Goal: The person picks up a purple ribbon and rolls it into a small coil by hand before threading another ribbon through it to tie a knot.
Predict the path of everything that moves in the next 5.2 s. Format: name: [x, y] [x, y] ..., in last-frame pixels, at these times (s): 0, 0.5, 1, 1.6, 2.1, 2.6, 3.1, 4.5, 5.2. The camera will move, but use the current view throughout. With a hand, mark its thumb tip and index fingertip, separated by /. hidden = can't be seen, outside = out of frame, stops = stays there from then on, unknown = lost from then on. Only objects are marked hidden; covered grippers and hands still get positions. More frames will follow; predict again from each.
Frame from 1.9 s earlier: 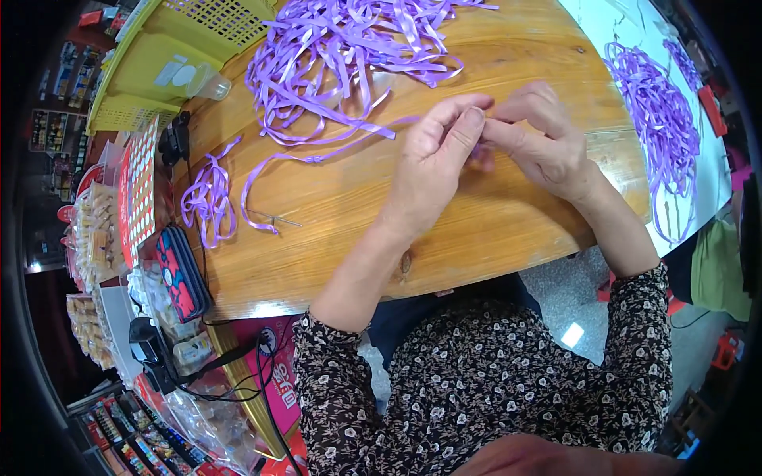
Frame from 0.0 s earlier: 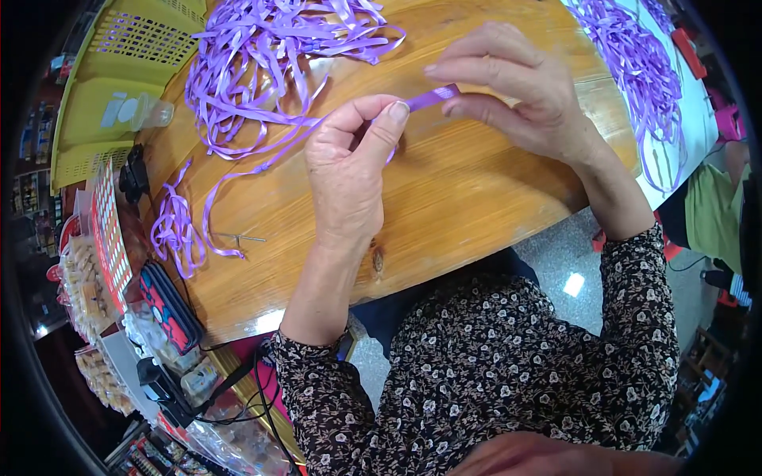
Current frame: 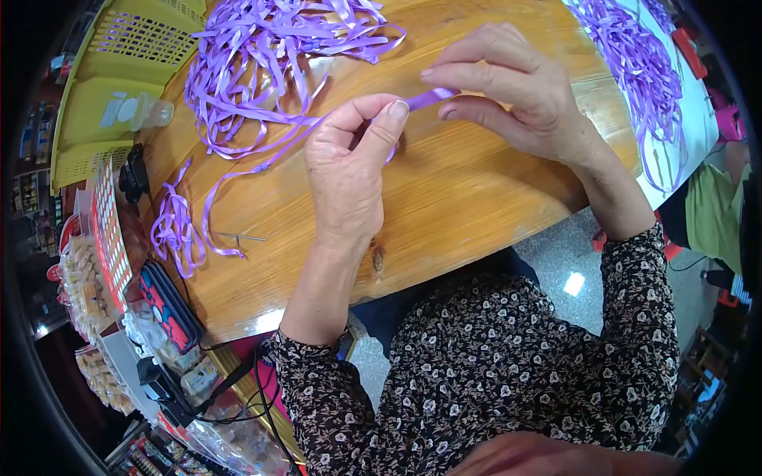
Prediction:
purple satin ribbon: [304, 134] [304, 134] [307, 135] [317, 126] [322, 120] [329, 120] [333, 125] [324, 136] [321, 139]
left hand: [401, 107]/[403, 102] [405, 111]/[403, 101] [404, 107]/[400, 94] [410, 114]/[402, 95] [412, 117]/[411, 104] [416, 118]/[419, 108] [415, 119]/[415, 109] [416, 117]/[416, 102] [408, 118]/[411, 104]
right hand: [460, 100]/[439, 72] [456, 102]/[445, 90] [468, 92]/[437, 94] [439, 118]/[416, 99] [437, 114]/[416, 91] [456, 119]/[436, 101] [479, 136]/[452, 98] [443, 94]/[431, 98] [446, 104]/[435, 91]

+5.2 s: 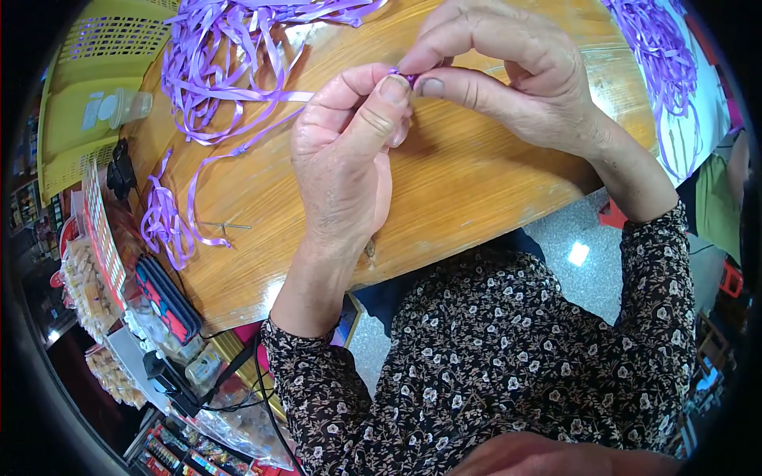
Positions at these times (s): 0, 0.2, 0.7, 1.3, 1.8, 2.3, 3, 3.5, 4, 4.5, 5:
purple satin ribbon: [289, 118] [298, 111] [290, 115] [295, 112] [305, 105] [300, 110] [291, 116] [298, 113] [266, 135] [297, 112] [270, 131]
left hand: [395, 85]/[399, 69] [403, 92]/[407, 73] [414, 92]/[408, 68] [421, 99]/[419, 76] [406, 91]/[422, 82] [406, 88]/[418, 92] [392, 85]/[403, 85] [398, 88]/[403, 95] [367, 70]/[389, 89] [390, 78]/[401, 88] [422, 72]/[425, 76]
right hand: [441, 66]/[426, 51] [457, 82]/[453, 81] [477, 86]/[459, 75] [477, 105]/[434, 47] [486, 116]/[479, 95] [481, 90]/[470, 63] [456, 116]/[428, 42] [461, 92]/[446, 75] [451, 115]/[428, 66] [445, 107]/[438, 83] [455, 73]/[449, 68]

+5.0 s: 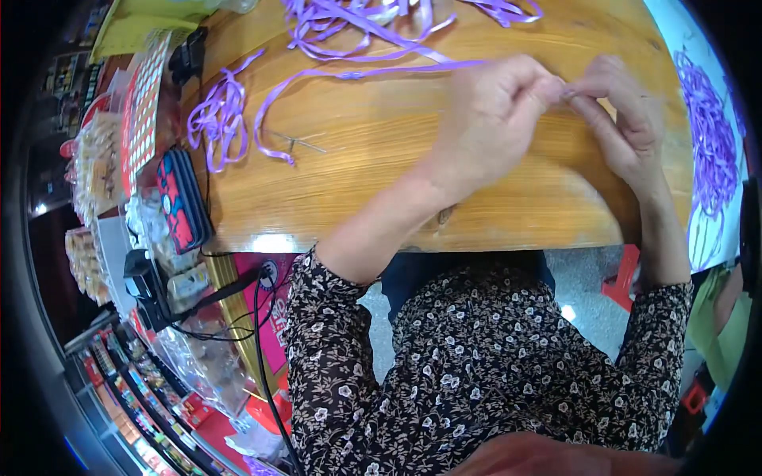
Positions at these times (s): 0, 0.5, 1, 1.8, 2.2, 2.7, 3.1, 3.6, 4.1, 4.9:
purple satin ribbon: [405, 69] [404, 71] [404, 86] [495, 128] [516, 77] [518, 77] [464, 58] [479, 156] [454, 187] [490, 173]
left hand: [562, 89]/[557, 93] [365, 72]/[362, 49] [383, 102]/[389, 87] [349, 168]/[347, 154] [255, 159]/[251, 152] [217, 184]/[219, 173] [184, 174]/[186, 156] [291, 141]/[289, 107] [373, 171]/[384, 138] [437, 188]/[444, 174]
right hand: [579, 102]/[578, 96] [612, 41]/[609, 12] [464, 120]/[423, 84] [643, 138]/[651, 136] [714, 117]/[714, 112] unknown

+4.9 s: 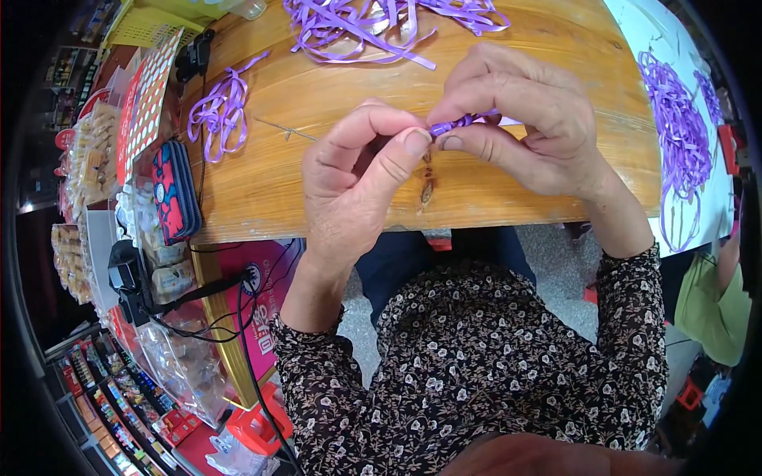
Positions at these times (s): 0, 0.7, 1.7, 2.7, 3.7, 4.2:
purple satin ribbon: [458, 123] [435, 124] [440, 123] [433, 122] [438, 123] [431, 125]
left hand: [418, 138]/[423, 127] [411, 125]/[406, 102] [418, 121]/[410, 96] [434, 129]/[425, 112] [400, 125]/[398, 96] [413, 131]/[397, 101]
right hand: [453, 141]/[444, 120] [456, 122]/[425, 86] [457, 105]/[437, 73] [455, 126]/[433, 83] [463, 115]/[442, 86] [458, 117]/[439, 89]

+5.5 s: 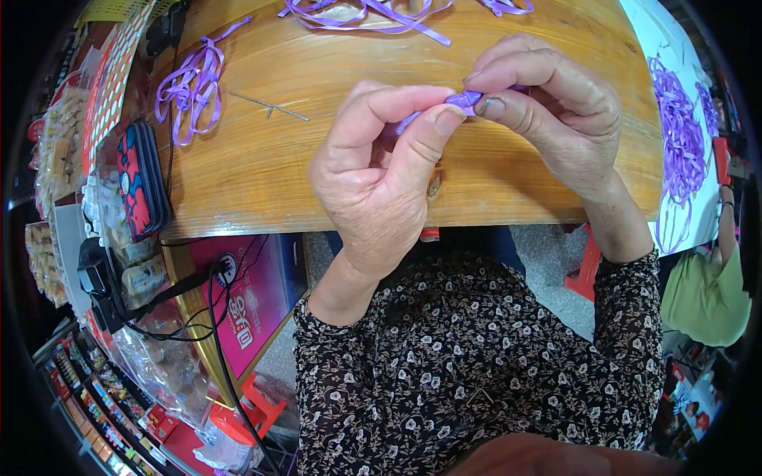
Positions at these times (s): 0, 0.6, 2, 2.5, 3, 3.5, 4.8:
purple satin ribbon: [464, 101] [465, 112] [483, 100] [478, 105] [483, 107] [466, 109] hidden
left hand: [449, 113]/[444, 98] [453, 119]/[442, 109] [475, 115]/[466, 97] [432, 91]/[441, 75] [426, 102]/[429, 83] [415, 121]/[412, 100] [446, 51]/[437, 26]
right hand: [487, 111]/[476, 84] [491, 119]/[484, 99] [513, 136]/[490, 119] [494, 83]/[473, 53] [504, 56]/[480, 47] [531, 80]/[523, 49] unknown

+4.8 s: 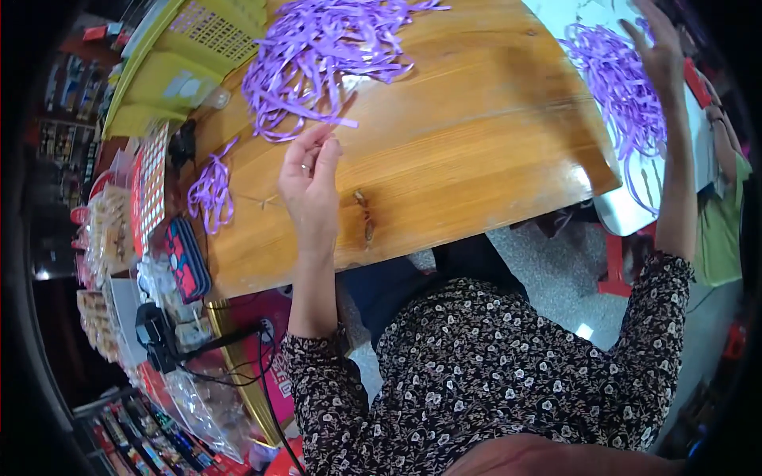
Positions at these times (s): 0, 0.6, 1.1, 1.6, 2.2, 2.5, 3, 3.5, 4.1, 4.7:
purple satin ribbon: hidden hidden hidden [357, 71] [346, 66] [274, 104] [332, 95] [372, 98] [387, 108] [373, 102]
left hand: [335, 142]/[329, 126] [321, 107]/[324, 111] [323, 83]/[312, 80] [362, 92]/[353, 75] [266, 92]/[269, 94] [234, 111]/[223, 113] [297, 90]/[282, 77] [341, 90]/[336, 68] [372, 93]/[375, 70] [366, 93]/[366, 84]
right hand: [631, 15]/[648, 3] [348, 65]/[345, 56] [362, 24]/[352, 23] [366, 77]/[349, 58] [466, 35]/[457, 34] [463, 33]/[451, 32] [417, 92]/[414, 82] [404, 97]/[410, 91] [411, 105]/[415, 102] [408, 81]/[406, 68]

